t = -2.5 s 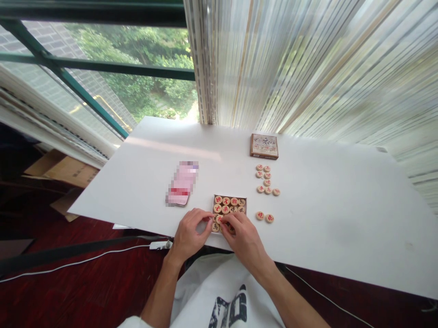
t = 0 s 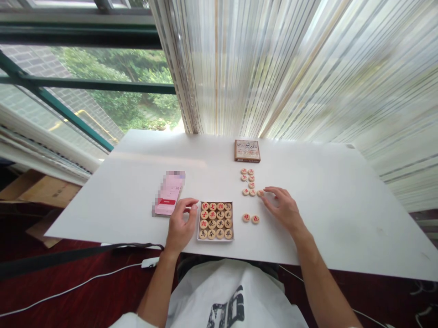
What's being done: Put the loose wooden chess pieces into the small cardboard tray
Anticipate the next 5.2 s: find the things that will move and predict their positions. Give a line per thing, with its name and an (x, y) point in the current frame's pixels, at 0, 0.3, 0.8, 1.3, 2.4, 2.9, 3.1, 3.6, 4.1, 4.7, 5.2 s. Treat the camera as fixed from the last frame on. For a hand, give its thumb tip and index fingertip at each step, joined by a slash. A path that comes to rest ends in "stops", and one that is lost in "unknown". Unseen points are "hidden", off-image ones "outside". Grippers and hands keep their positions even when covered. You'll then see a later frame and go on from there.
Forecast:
round wooden chess piece with red character: (260, 193) (260, 194) (240, 217) (230, 222) (241, 217) (241, 215) (239, 216) (233, 221) (237, 211) (233, 201) (229, 203)
left hand: (195, 206)/(197, 202) (193, 205)/(195, 201) (230, 218)/(231, 212) (228, 220)/(228, 218) (213, 240)/(200, 204) (214, 235)/(203, 202) (214, 228)/(206, 203) (230, 225)/(231, 218) (205, 214)/(206, 205) (202, 213)/(202, 203) (202, 213)/(202, 204)
right hand: (264, 197)/(263, 191) (261, 196)/(260, 192) (243, 222)/(240, 214) (233, 230)/(229, 217) (244, 222)/(242, 213) (242, 221)/(240, 210) (241, 222)/(240, 211) (235, 228)/(233, 218) (239, 214)/(236, 208) (231, 200)/(229, 200) (227, 201)/(228, 203)

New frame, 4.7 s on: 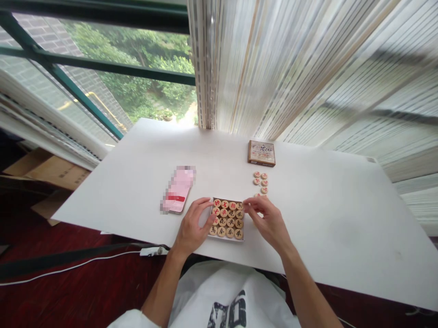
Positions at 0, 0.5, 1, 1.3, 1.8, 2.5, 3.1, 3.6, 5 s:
left hand: (213, 215)/(214, 203) (213, 214)/(214, 204) (213, 214)/(214, 205) (213, 214)/(215, 204) (213, 214)/(214, 205) (214, 213)/(215, 205) (224, 208)/(224, 197) (267, 210)/(271, 203) (250, 235)/(251, 218)
right hand: (247, 205)/(244, 205) (240, 205)/(241, 207) (241, 211)/(236, 207) (234, 222)/(229, 210) (239, 219)/(233, 208) (279, 210)/(273, 202) (281, 213)/(274, 206) (284, 213)/(277, 208) (260, 228)/(259, 222)

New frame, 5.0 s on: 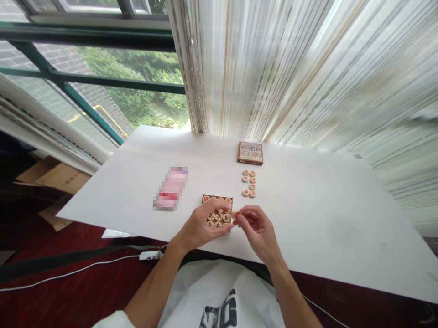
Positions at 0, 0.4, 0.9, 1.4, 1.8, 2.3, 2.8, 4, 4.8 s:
round wooden chess piece with red character: (235, 215) (236, 212) (231, 209) (226, 208) (222, 213) (219, 212) (218, 211) (219, 209) (220, 208)
left hand: (230, 224)/(230, 208) (200, 206)/(202, 201) (197, 205)/(200, 200) (197, 205)/(199, 201) (196, 205)/(199, 200) (195, 203)/(198, 200) (196, 204)/(198, 200) (197, 205)/(201, 202) (197, 205)/(201, 202)
right hand: (239, 217)/(239, 212) (235, 217)/(235, 206) (231, 213)/(229, 205) (232, 212)/(223, 203) (222, 216)/(221, 210) (219, 215)/(215, 213) (220, 217)/(217, 214) (221, 213)/(219, 209) (231, 215)/(228, 207)

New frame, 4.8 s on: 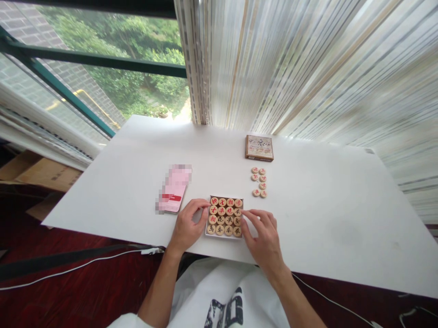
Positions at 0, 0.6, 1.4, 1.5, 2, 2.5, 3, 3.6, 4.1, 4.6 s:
round wooden chess piece with red character: (267, 222) (267, 222) (263, 223) (261, 223) (252, 227) (250, 228) (254, 222) (244, 219) (247, 220) (243, 219)
left hand: (207, 209)/(211, 206) (221, 215)/(215, 193) (219, 218)/(214, 196) (219, 216)/(214, 196) (248, 227)/(248, 221) (246, 225)/(250, 222) (222, 214)/(225, 209) (209, 217)/(214, 208) stops
right hand: (244, 220)/(242, 211) (268, 227)/(269, 217) (265, 228)/(264, 219) (263, 228)/(263, 218) (255, 233)/(254, 222) (253, 235)/(249, 224) (255, 228)/(254, 216) (248, 224)/(247, 219) (243, 223)/(245, 215) (247, 219)/(240, 213)

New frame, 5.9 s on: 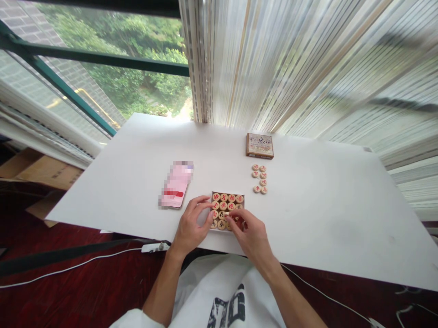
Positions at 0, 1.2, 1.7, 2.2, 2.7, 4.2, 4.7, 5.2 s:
round wooden chess piece with red character: (227, 214) (223, 215) (223, 214) (228, 199) stops
round wooden chess piece with red character: (264, 190) (264, 190) (264, 190) (264, 190) (264, 190) (250, 214) (239, 221) (237, 222)
left hand: (211, 212)/(215, 205) (211, 212)/(215, 204) (213, 213)/(216, 205) (212, 212)/(216, 204) (212, 211)/(213, 201) (232, 215)/(224, 200) (239, 223)/(239, 217) (239, 225)/(239, 219)
right hand: (228, 217)/(228, 217) (226, 219)/(223, 216) (226, 219)/(222, 217) (235, 220)/(232, 218) (273, 193)/(268, 186) (253, 222)/(253, 212) (245, 227)/(242, 221) (244, 227)/(242, 220)

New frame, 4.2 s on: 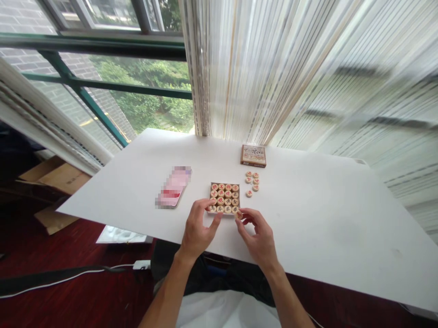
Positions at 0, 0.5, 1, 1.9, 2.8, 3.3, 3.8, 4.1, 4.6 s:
round wooden chess piece with red character: (240, 215) (229, 220) (226, 221) (226, 222) (208, 201) (215, 206) (212, 207) stops
left hand: (220, 213)/(214, 198) (227, 220)/(228, 216) (227, 223)/(228, 218) (225, 224)/(228, 217) (206, 203)/(204, 199) (212, 208)/(213, 205) stops
right hand: (240, 220)/(241, 210) (233, 225)/(229, 217) (233, 226)/(229, 217) (231, 227)/(227, 217) (233, 227)/(228, 221) stops

